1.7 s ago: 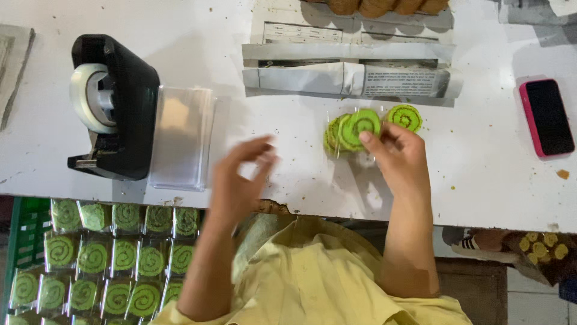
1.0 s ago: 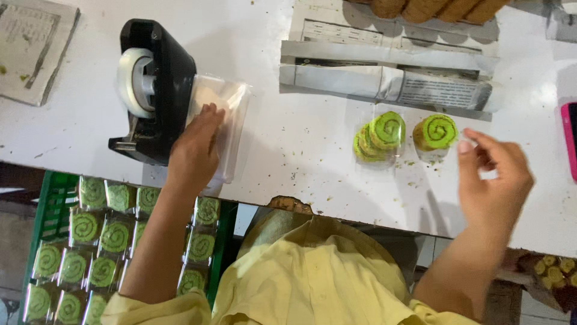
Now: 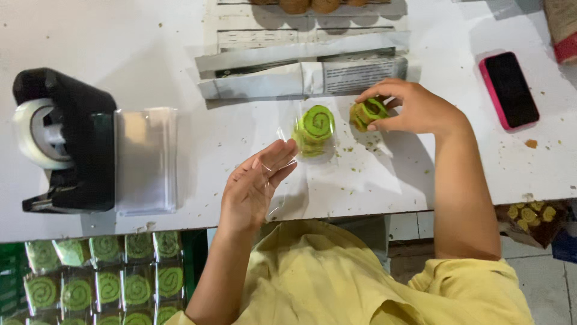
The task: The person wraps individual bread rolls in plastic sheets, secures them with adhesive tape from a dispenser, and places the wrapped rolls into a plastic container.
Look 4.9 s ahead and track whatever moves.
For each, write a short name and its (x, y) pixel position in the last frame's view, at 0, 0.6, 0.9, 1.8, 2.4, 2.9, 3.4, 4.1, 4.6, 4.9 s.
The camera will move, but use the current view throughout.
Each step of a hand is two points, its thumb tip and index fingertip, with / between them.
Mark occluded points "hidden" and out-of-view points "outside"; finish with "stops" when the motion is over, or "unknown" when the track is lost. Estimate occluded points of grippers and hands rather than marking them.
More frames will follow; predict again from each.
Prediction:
green spiral roll slice: (372, 112) (375, 102) (370, 127) (312, 164) (300, 177) (301, 177) (296, 180) (294, 193) (298, 192) (293, 191)
clear plastic sheet: (274, 168) (285, 166) (295, 167) (295, 181) (294, 182) (295, 183) (298, 184) (289, 195) stops
left hand: (259, 163)/(282, 144) (270, 160)/(294, 141) (278, 163)/(298, 138) (283, 180)/(306, 144) (274, 170)/(295, 156) (288, 185)/(297, 154) (292, 178)/(294, 162) (294, 185)/(297, 169) (298, 181)/(303, 174) (297, 189)/(301, 173)
right hand: (372, 131)/(364, 97) (375, 115)/(367, 88) (357, 133)/(368, 100) (301, 187)/(334, 149) (308, 201)/(319, 168) (303, 180)/(311, 158) (329, 174)/(346, 139) (339, 168)/(339, 166) (324, 193)/(332, 203) (299, 205)/(307, 214)

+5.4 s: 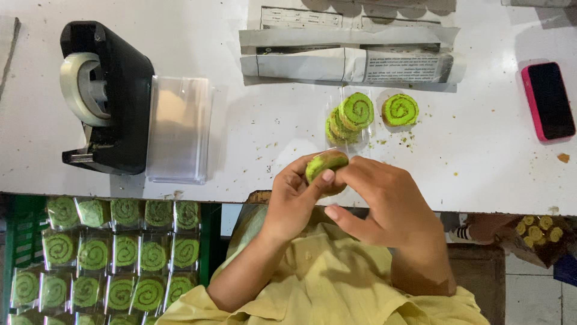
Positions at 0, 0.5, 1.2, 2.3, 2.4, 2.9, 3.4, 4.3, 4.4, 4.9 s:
green spiral roll slice: (326, 172) (326, 178) (334, 172) (292, 172) (287, 173) (295, 167) (311, 163) (326, 165) (329, 163) (316, 173)
clear plastic sheet: (327, 172) (328, 177) (334, 171) (291, 170) (287, 172) (294, 165) (310, 161) (326, 163) (328, 161) (316, 173)
left hand: (335, 171)/(336, 152) (326, 177)/(333, 161) (323, 182)/(320, 165) (80, 150)/(74, 148) (47, 140)/(45, 142) (73, 142)/(79, 143) (95, 168)/(100, 177) (106, 164)/(110, 171) (149, 176)/(152, 187) (281, 214)/(269, 166)
right hand: (328, 208)/(333, 188) (387, 161)/(393, 123) (337, 175)/(339, 173) (294, 173)/(298, 170) (289, 176)/(293, 173) (296, 173)/(303, 164) (317, 169)/(316, 142) (326, 170)/(332, 159) (332, 166)/(335, 154) (312, 181)/(322, 171)

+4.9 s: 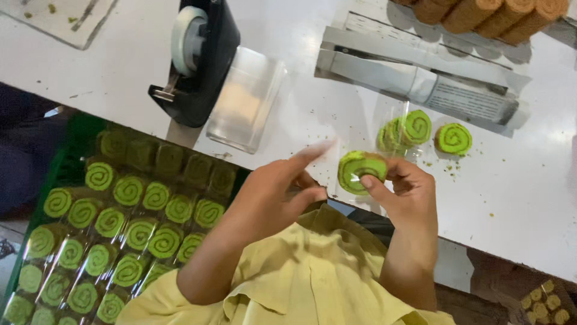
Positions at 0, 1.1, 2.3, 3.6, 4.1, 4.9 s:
green spiral roll slice: (362, 172) (432, 147) (423, 128) stops
green spiral roll slice: (453, 139) (453, 139) (453, 139) (396, 152) (383, 154) (364, 161)
clear plastic sheet: (362, 172) (432, 149) (423, 126) stops
clear plastic sheet: (245, 99) (245, 99) (250, 86) (353, 160) (366, 159) (362, 158)
left hand: (326, 197)/(326, 152) (318, 154)/(293, 112) (268, 116)/(273, 99) (339, 150)/(377, 147) (361, 161)/(374, 140) (358, 161)/(356, 148)
right hand: (356, 179)/(369, 172) (438, 150)/(441, 140) (487, 138)/(483, 142) (392, 146)/(411, 133) (373, 172)/(410, 142) (380, 164)/(391, 145)

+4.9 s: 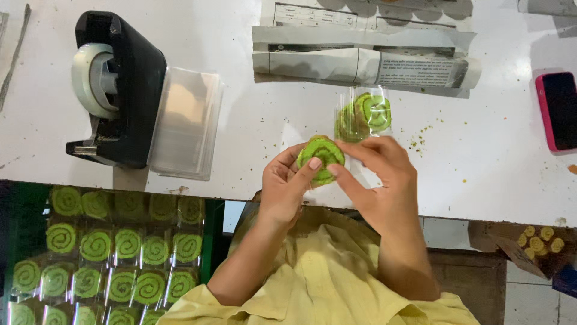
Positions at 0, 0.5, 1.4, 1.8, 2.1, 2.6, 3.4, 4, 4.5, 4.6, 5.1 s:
green spiral roll slice: (321, 160) (324, 170) (323, 173) (313, 170) (318, 168) (318, 165) (283, 162) (255, 164) (268, 161) (273, 157) (280, 157)
clear plastic sheet: (316, 159) (323, 168) (322, 171) (313, 169) (317, 167) (317, 164) (279, 160) (250, 162) (262, 158) (267, 154) (275, 156)
left hand: (315, 161)/(313, 146) (320, 168)/(318, 154) (324, 175)/(321, 156) (310, 172)/(309, 155) (317, 178)/(309, 147) (305, 172)/(296, 150) (272, 175)/(253, 150) (94, 143)/(100, 139) (85, 141)/(98, 146) (88, 148)/(98, 151) (102, 161)/(107, 163)
right hand: (332, 164)/(338, 142) (369, 155)/(370, 174) (330, 214)/(336, 182) (373, 156)/(377, 125) (327, 174)/(331, 159) (324, 170)/(332, 161) (288, 166)/(294, 152) (259, 170)/(264, 153) (272, 167)/(275, 149) (279, 163)/(283, 147) (286, 166)/(291, 146)

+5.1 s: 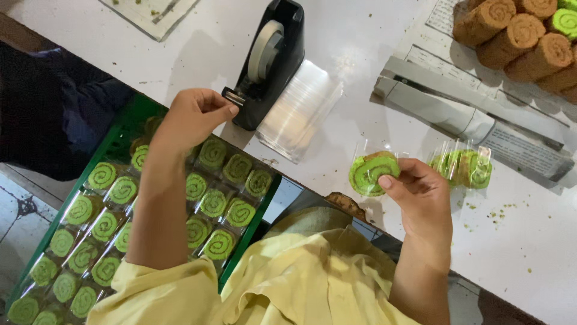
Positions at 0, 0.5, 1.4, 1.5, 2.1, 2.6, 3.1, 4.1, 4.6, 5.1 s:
green spiral roll slice: (374, 172) (380, 179) (427, 205) (429, 208) (487, 170) (468, 166) (451, 166) hidden hidden hidden
stack of wrapped green slices: (453, 167) (453, 167) (453, 167) (453, 167) (453, 167) (456, 170) (445, 160) (205, 189) (116, 141) (139, 148)
clear plastic sheet: (374, 169) (380, 178) (427, 205) (429, 208) (486, 168) (468, 166) (453, 165) hidden hidden hidden
left hand: (232, 111)/(231, 115) (255, 154)/(258, 150) (414, 206)/(417, 132) (414, 208)/(414, 135) (444, 182)/(414, 154) (477, 178)/(430, 158) (459, 179)/(421, 152) (206, 187)/(202, 189) (122, 142)/(97, 129) (144, 150)/(129, 136)
right hand: (378, 182)/(389, 167) (383, 185)/(395, 173) (422, 219)/(434, 213) (426, 222)/(441, 216) (498, 170)/(499, 165) (482, 174)/(477, 170) (467, 176)/(463, 162) (232, 209)/(232, 147) (259, 184)/(253, 146) (289, 170)/(273, 143)

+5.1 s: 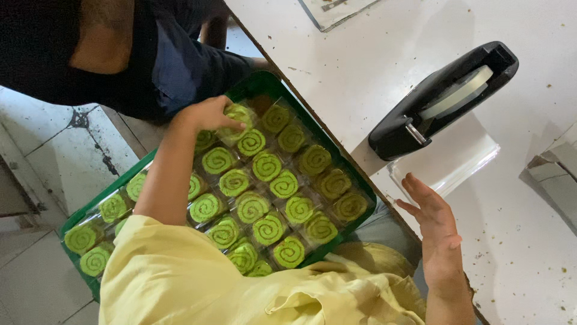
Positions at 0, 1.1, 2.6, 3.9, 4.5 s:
clear plastic sheet: (448, 158) (448, 158) (448, 158) (494, 245) (531, 295)
left hand: (246, 128)/(229, 106) (298, 155)/(291, 116) (384, 168)/(382, 139) (530, 226)/(511, 224) (528, 282)/(539, 268)
right hand: (459, 241)/(415, 189) outside outside outside (510, 312)/(544, 313)

